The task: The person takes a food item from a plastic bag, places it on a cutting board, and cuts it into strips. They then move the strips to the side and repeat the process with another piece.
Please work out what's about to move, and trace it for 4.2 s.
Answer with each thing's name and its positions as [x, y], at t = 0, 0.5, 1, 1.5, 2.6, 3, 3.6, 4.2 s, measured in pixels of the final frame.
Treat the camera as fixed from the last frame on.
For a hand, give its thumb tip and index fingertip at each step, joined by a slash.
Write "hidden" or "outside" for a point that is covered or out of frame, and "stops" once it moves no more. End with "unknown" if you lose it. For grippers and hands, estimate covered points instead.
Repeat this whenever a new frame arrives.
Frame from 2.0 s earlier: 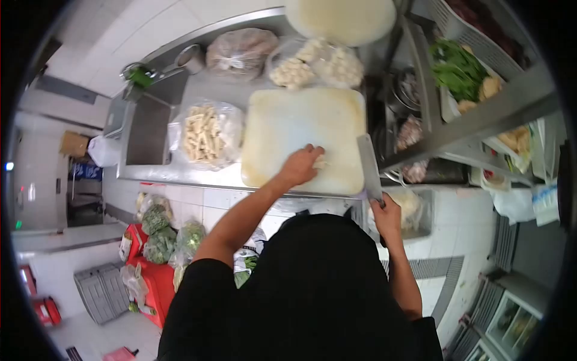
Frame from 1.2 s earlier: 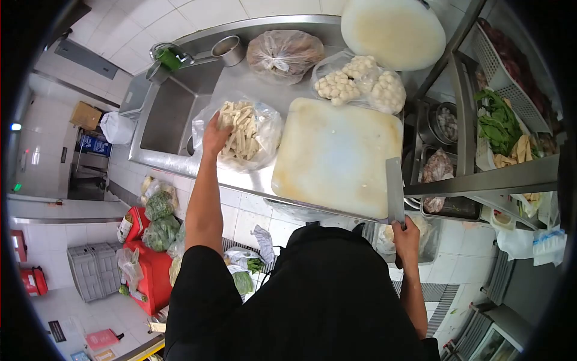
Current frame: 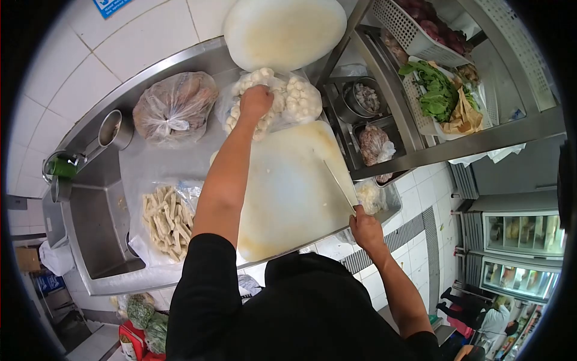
steel cleaver: [342, 191] [340, 192] [342, 190] [340, 187] [291, 205] [349, 222] [355, 212] [365, 210]
clear plastic bag of round white cakes: hidden [283, 90] [275, 152] [269, 166] [298, 179] [299, 182] [299, 182] [281, 151]
scrap of clear plastic: hidden hidden hidden hidden [279, 214] [258, 249] hidden hidden
left hand: [269, 96]/[261, 86] [286, 100]/[276, 87] [262, 144]/[251, 118] [262, 174]/[251, 176] [281, 215]/[278, 220] [243, 241]/[250, 244] [297, 263]/[294, 263] [276, 168]/[256, 163]
right hand: [352, 217]/[356, 209] [351, 218]/[355, 212] [353, 216]/[357, 210] [356, 211]/[358, 203] [320, 218]/[319, 211] [374, 235]/[376, 228] [375, 231]/[378, 228] [379, 231]/[383, 229]

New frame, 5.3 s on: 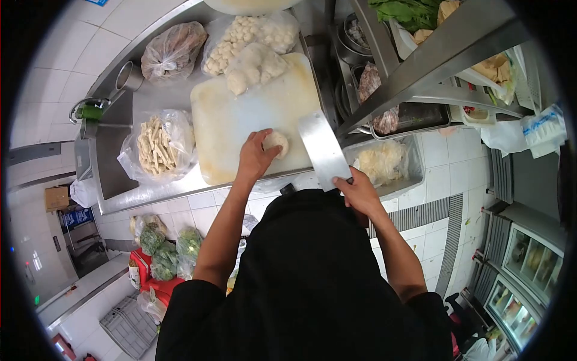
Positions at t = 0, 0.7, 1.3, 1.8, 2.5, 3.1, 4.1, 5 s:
steel cleaver: [325, 153] [313, 157] [301, 151] [294, 153] [272, 143] [318, 143] [292, 152] [283, 149]
round white food cake: [276, 144] [276, 144] [276, 144] [276, 144] [267, 146] [272, 140] [253, 147] [253, 147]
left hand: [279, 149]/[270, 134] [268, 112]/[250, 106] unknown
right hand: [334, 179]/[336, 177] [324, 181]/[326, 181] [309, 174]/[310, 176] [296, 172]/[301, 173] [297, 169]/[301, 163] [341, 172]/[349, 168] [323, 177]/[327, 171] [314, 173]/[318, 167]

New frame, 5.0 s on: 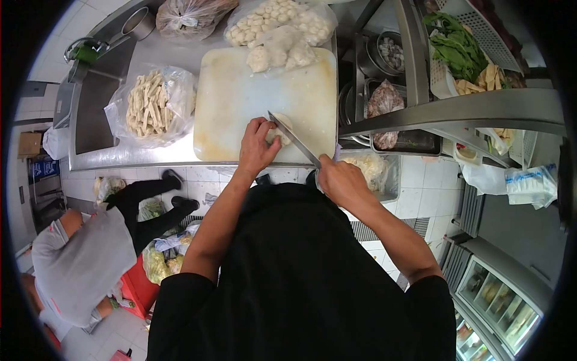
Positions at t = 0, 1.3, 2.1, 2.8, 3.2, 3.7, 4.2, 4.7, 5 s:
steel cleaver: [296, 141] [269, 126] [255, 133] [344, 142] [343, 132] [346, 132] [340, 134] stops
round white food cake: [280, 129] [280, 129] [280, 129] [293, 132] [281, 130] [133, 89] [142, 83] hidden hidden
left hand: [277, 139]/[273, 126] [270, 145]/[267, 135] [254, 154]/[252, 144] [275, 136]/[287, 118] [273, 133]/[275, 118] [151, 87]/[146, 82] [159, 86]/[144, 84] [229, 123]/[219, 105] [274, 133]/[274, 117]
right hand: [322, 172]/[327, 167] [301, 155]/[304, 149] [292, 157]/[293, 149] [348, 176]/[351, 173] [348, 168]/[349, 166] [349, 167]/[350, 166] [343, 170]/[344, 170] [341, 168]/[341, 165] [342, 167]/[343, 163]

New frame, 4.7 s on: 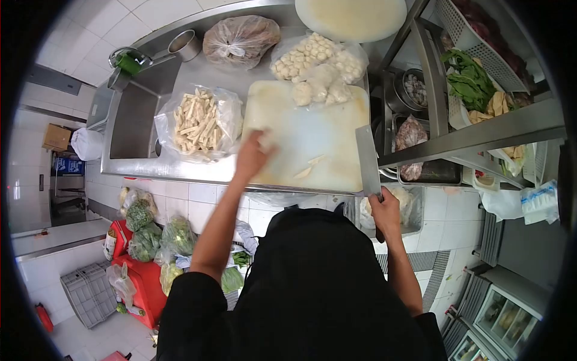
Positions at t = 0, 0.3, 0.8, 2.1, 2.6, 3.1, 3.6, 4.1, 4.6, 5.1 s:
steel cleaver: [368, 163] [370, 162] [377, 162] [357, 180] [353, 180] [345, 172] [338, 169] [326, 162] [313, 155] [360, 159]
left hand: [275, 150]/[266, 132] [315, 162]/[316, 147] [200, 123]/[200, 125] [320, 126]/[305, 117] [326, 128]/[306, 116] unknown
right hand: [373, 195]/[373, 193] [374, 195]/[374, 191] [378, 192]/[377, 191] [362, 201]/[362, 205] [359, 200]/[360, 204] [349, 190]/[348, 194] [338, 188]/[338, 194] [343, 189]/[348, 186] [331, 183]/[335, 180] [374, 188]/[379, 184]

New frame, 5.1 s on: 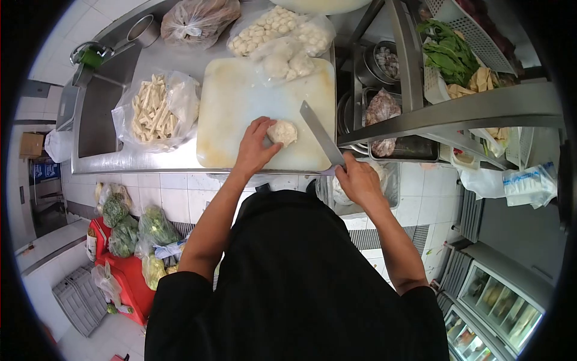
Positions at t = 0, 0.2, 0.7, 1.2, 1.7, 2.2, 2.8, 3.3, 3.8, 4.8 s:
steel cleaver: [323, 136] [305, 142] [309, 148] [280, 114] [276, 120] [290, 140] [291, 144] [279, 132] [252, 128] [368, 154]
round white food cake: [283, 133] [285, 137] [285, 135] [285, 135] [285, 135] [285, 135] [285, 135] [285, 135] [285, 135] [295, 142]
left hand: [279, 142]/[273, 122] [282, 149]/[277, 126] [282, 138]/[282, 128] [280, 140]/[280, 130] [279, 141]/[277, 131] [276, 141]/[275, 133] [275, 145]/[273, 135] [271, 146]/[269, 139] [271, 147]/[269, 140] [279, 155]/[298, 128]
right hand: [340, 167]/[345, 162] [323, 174]/[327, 169] [334, 177]/[338, 172] [304, 142]/[307, 137] [300, 147]/[303, 142] [316, 169]/[318, 163] [318, 171]/[320, 165] [308, 158]/[311, 152] [283, 148]/[287, 143] [366, 188]/[366, 177]

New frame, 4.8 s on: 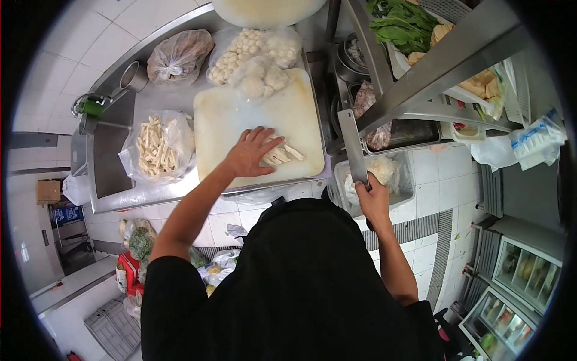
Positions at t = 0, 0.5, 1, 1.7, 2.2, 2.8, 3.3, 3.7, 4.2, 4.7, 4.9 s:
steel cleaver: [354, 150] [342, 144] [344, 143] [329, 146] [326, 144] [327, 143] [334, 153] [335, 152] [311, 164] [306, 163] [302, 161]
round white food cake: [279, 153] [290, 144] [250, 121] [148, 135] hidden hidden hidden hidden hidden hidden hidden
round white food cake: hidden hidden hidden hidden hidden hidden hidden [264, 143] [274, 153] stops
left hand: [271, 168]/[282, 139] [287, 149]/[286, 139] [252, 124]/[253, 122] [138, 138]/[141, 140] [259, 142]/[251, 131] [144, 151]/[139, 152] [255, 96]/[251, 85] [260, 141]/[263, 132] [267, 124]/[248, 115] stops
right hand: [358, 183]/[359, 173] [350, 177]/[350, 171] [351, 177]/[350, 170] [339, 178]/[337, 173] [339, 177]/[338, 171] [338, 174]/[335, 166] [341, 187]/[342, 180] [343, 183]/[347, 176] [321, 185]/[323, 185] [318, 185]/[320, 185] [314, 181]/[315, 180]

